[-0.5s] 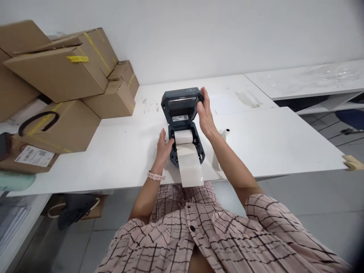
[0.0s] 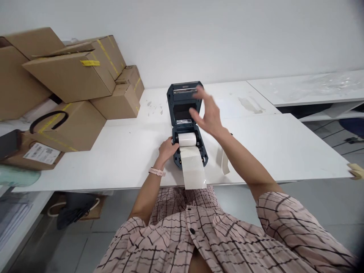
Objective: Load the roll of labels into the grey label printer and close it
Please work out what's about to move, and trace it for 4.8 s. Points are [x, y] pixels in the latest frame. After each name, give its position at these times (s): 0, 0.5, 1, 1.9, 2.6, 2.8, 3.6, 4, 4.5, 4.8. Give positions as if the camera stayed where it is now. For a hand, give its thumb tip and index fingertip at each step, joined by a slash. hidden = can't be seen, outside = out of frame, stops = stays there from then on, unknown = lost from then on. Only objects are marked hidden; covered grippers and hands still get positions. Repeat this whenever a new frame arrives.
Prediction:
wide white label roll: [187, 140] [188, 141] [217, 125] [214, 129] stops
thin paper roll with black core: [229, 138] [229, 138] [229, 138] [240, 135] [185, 142] stops
right hand: [188, 112]/[194, 87] [185, 148]/[172, 128] [218, 129]/[212, 109] [232, 137]/[225, 130] [187, 145]/[183, 142] [191, 155]/[185, 153] [187, 166]/[182, 159] [187, 166]/[182, 160] [187, 166]/[182, 159] [190, 170]/[184, 161]

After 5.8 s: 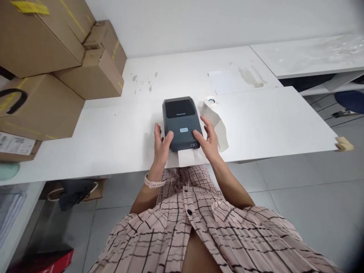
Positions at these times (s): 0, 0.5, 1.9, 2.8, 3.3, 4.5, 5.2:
grey label printer: [182, 124] [182, 123] [183, 118] [178, 103] [178, 102] [177, 104] [180, 105]
wide white label roll: [210, 106] [210, 106] [210, 106] [210, 106] [210, 106] [210, 106] [187, 112]
thin paper roll with black core: hidden hidden hidden [180, 124] [183, 125] [225, 115] [225, 115]
left hand: [170, 132]/[156, 122] [176, 141]/[166, 132] [164, 134]/[167, 124] [171, 125]/[164, 112] [167, 125]/[162, 110] stops
right hand: [194, 131]/[198, 117] [194, 131]/[200, 118] [207, 126]/[204, 111] [180, 121]/[178, 124] [187, 127]/[176, 125] [219, 109]/[217, 93] unknown

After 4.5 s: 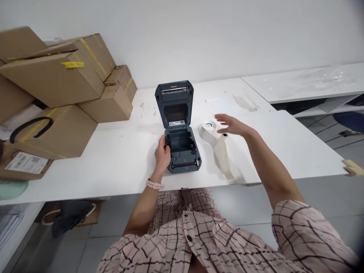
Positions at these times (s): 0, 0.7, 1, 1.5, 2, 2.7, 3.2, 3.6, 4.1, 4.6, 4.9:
grey label printer: [178, 127] [180, 128] [180, 126] [180, 126] [180, 127] [179, 126] [180, 137] [182, 146] stops
wide white label roll: [208, 130] [184, 137] [174, 140] [177, 142] stops
left hand: [168, 145]/[165, 134] [169, 146]/[166, 134] [168, 146]/[164, 134] [168, 146]/[165, 134] [169, 145]/[169, 137] [170, 150]/[165, 143] [154, 163]/[154, 154] [171, 156]/[162, 146] [174, 162]/[166, 151] [185, 177]/[183, 186] [170, 173]/[172, 181]

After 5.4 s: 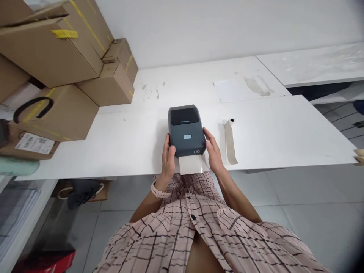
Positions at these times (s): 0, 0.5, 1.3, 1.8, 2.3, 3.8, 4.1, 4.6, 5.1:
grey label printer: [187, 131] [187, 122] [184, 112] stops
wide white label roll: [183, 127] [183, 127] [183, 127] [185, 126] [215, 111] [211, 113] stops
thin paper roll with black core: [230, 123] [230, 123] [230, 123] [230, 123] [230, 123] [183, 130] stops
left hand: [172, 146]/[168, 134] [160, 129]/[158, 114] [173, 133]/[172, 126] [172, 133]/[173, 128] [172, 133]/[173, 128] [173, 132]/[173, 127] [173, 133]/[173, 127] [176, 132]/[175, 125] [177, 130]/[175, 123]
right hand: [208, 139]/[206, 127] [214, 121]/[207, 106] [181, 109]/[177, 91] [188, 135]/[172, 112] [213, 113]/[213, 94] [182, 134]/[177, 129] [185, 135]/[180, 133] [186, 148]/[181, 146] [186, 150]/[181, 147]

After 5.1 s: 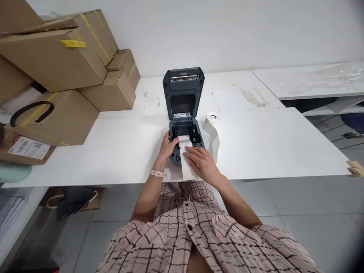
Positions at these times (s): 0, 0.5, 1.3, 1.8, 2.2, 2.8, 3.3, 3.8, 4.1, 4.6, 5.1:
grey label printer: [184, 118] [184, 117] [183, 118] [185, 121] [188, 140] [188, 139] [189, 139] [188, 139] [188, 131] [183, 120] [183, 120]
right hand: [187, 158]/[182, 155] [188, 159]/[183, 155] [190, 164]/[184, 154] [212, 56]/[191, 67] [196, 145]/[203, 129] [197, 146]/[202, 132] [195, 150]/[199, 134] [203, 148]/[201, 134] [218, 114]/[210, 98] [201, 69]/[203, 59] [187, 123]/[181, 123]

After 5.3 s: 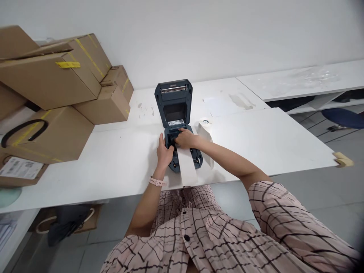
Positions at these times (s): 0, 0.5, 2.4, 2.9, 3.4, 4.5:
wide white label roll: [204, 127] [204, 127] [190, 124] [181, 137] [181, 140] [181, 140]
thin paper roll with black core: [182, 144] [205, 149] [216, 133] [216, 133] [216, 133] hidden
left hand: [173, 146]/[162, 132] [170, 147]/[162, 132] [171, 147]/[159, 133] [172, 145]/[160, 133] [171, 146]/[162, 133] [179, 155]/[165, 143]
right hand: [180, 144]/[179, 146] [209, 154]/[197, 149] [191, 131]/[184, 116] [177, 148]/[170, 135] [181, 166]/[174, 153] [198, 83]/[185, 84]

